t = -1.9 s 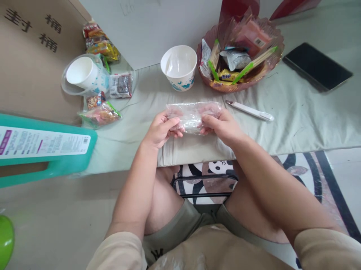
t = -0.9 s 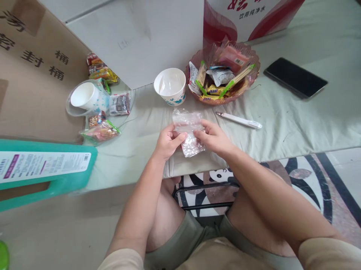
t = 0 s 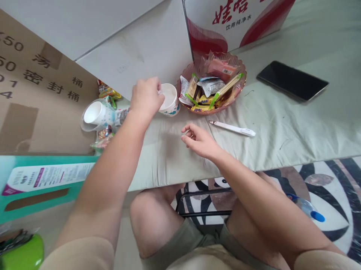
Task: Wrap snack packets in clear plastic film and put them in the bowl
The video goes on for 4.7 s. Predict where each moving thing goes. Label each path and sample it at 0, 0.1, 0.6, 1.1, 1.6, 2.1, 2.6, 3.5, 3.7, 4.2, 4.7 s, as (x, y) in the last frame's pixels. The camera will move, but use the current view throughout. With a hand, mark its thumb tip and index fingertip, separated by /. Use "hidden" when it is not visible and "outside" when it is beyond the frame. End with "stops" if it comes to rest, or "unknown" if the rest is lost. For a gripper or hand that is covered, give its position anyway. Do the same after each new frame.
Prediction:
small clear plastic film: (161, 92) (168, 93) (161, 100) stops
cracker packet with green ends: (103, 145) (103, 145) (103, 145) (110, 144) (123, 155) (178, 134) (170, 139) (171, 132) (172, 131) (174, 131) (176, 131)
white utility knife: (232, 128) (232, 128) (232, 128) (232, 128) (232, 128) (232, 128) (232, 128) (205, 142) (192, 146) (190, 149) (187, 143)
left hand: (161, 97)/(159, 92) (169, 98)/(167, 93) (137, 107)/(136, 108) (128, 146)/(115, 137) (137, 156)/(127, 153) (178, 153)/(162, 127) (177, 148)/(170, 141) (175, 139)/(170, 136) (178, 139)/(173, 136) (179, 140)/(174, 137) (181, 141)/(175, 140)
right hand: (181, 138)/(182, 134) (180, 137)/(181, 135) (174, 141)/(175, 142) (166, 147)/(168, 148) (167, 147)/(170, 146) (182, 138)/(187, 121) (179, 143)/(172, 131) (207, 144)/(208, 140) (191, 152)/(192, 148) (188, 151)/(188, 149) (186, 146)/(186, 147)

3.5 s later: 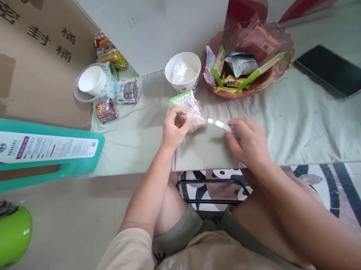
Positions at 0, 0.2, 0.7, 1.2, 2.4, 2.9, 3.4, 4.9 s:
cracker packet with green ends: (188, 110) (191, 109) (193, 110) (195, 110) (193, 121) (203, 125) (205, 125) (199, 128)
large clear plastic film sheet: hidden hidden hidden hidden (191, 120) (202, 126) (201, 128) (201, 144)
white utility knife: (226, 127) (213, 129) (209, 133) (208, 126) (244, 116) (248, 116) stops
left hand: (190, 120)/(184, 116) (194, 120)/(188, 117) (195, 122)/(189, 118) (196, 123)/(190, 121) (172, 120)/(173, 115) (168, 125)/(168, 113) (172, 130)/(174, 133) (184, 116)/(188, 111)
right hand: (228, 129)/(228, 126) (210, 136)/(210, 132) (206, 135)/(204, 133) (204, 129)/(203, 131) (234, 120)/(232, 105) (236, 122)/(229, 122) (233, 131)/(231, 121) (202, 138)/(198, 120)

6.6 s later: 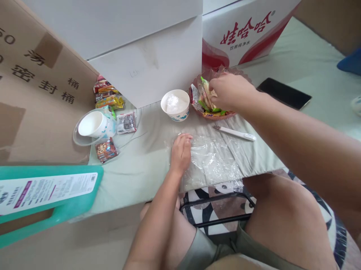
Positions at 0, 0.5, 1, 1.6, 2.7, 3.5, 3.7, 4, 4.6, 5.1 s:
large clear plastic film sheet: (207, 161) (199, 158) (202, 153) (193, 146) (201, 157) (202, 155) (203, 158) (198, 157) (210, 164) (217, 177)
left hand: (187, 138)/(194, 139) (176, 141)/(184, 140) (177, 141)/(167, 129) (156, 136)/(152, 135) (164, 154)/(163, 145) (168, 151)/(169, 146) (165, 156)/(167, 149) (177, 191)/(176, 173) (180, 189)/(183, 190) (174, 182)/(173, 181)
right hand: (211, 97)/(209, 93) (212, 150)/(209, 143) (224, 133)/(219, 138) (220, 139)/(219, 127) (235, 147)/(228, 139) (233, 147)/(221, 142) (241, 152)/(233, 141) (230, 184)/(222, 182) (250, 194)/(246, 186) (261, 172)/(257, 172)

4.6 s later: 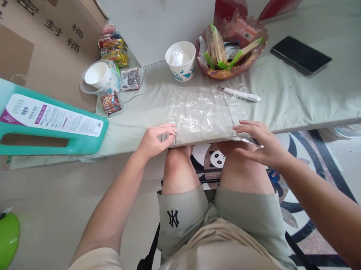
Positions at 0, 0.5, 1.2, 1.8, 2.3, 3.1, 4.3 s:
large clear plastic film sheet: (203, 115) (207, 123) (211, 120) (202, 125) (198, 128) (204, 132) (202, 126)
left hand: (172, 135)/(175, 138) (166, 119)/(167, 127) (173, 121)/(171, 131) (165, 121)/(160, 117) (203, 142)/(210, 135) (189, 143)/(188, 151) (191, 145)/(198, 136)
right hand: (235, 145)/(234, 136) (250, 122)/(247, 125) (249, 122)/(247, 128) (225, 142)/(223, 132) (220, 158)/(218, 158) (214, 134)/(209, 131) (217, 140)/(215, 142)

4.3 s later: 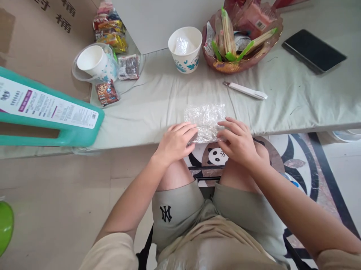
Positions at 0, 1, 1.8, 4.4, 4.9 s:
large clear plastic film sheet: (205, 122) (198, 123) (218, 123) hidden hidden
left hand: (191, 141)/(199, 133) (181, 124)/(189, 122) (213, 121)/(209, 123) unknown
right hand: (219, 138)/(217, 140) (205, 136)/(198, 127) (217, 124)/(216, 120) unknown

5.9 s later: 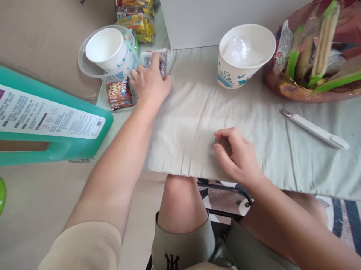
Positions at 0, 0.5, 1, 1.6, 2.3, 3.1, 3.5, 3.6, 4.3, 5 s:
white utility knife: (315, 130) (315, 130) (317, 128) (327, 133) (288, 137) outside (317, 128) (314, 129) (324, 140) (326, 131)
silver and red snack packet: (156, 64) (220, 125) (257, 127) (246, 128) (245, 126) (243, 118) (247, 122) (247, 122) (241, 123) (244, 127)
left hand: (175, 80)/(165, 63) (217, 135)/(225, 125) (274, 147)/(256, 116) (245, 137)/(242, 111) (243, 133)/(239, 109) (243, 125)/(245, 103) (246, 129)/(245, 109) (246, 129)/(244, 109) (242, 130)/(236, 110) (242, 119)/(243, 119)
right hand: (219, 145)/(215, 140) (227, 151)/(224, 135) (311, 138)/(314, 125) (330, 140)/(314, 146) (295, 142)/(282, 138) outside (330, 116)/(312, 128) (324, 118)/(308, 129) (319, 133)/(321, 138) (299, 135)/(287, 126)

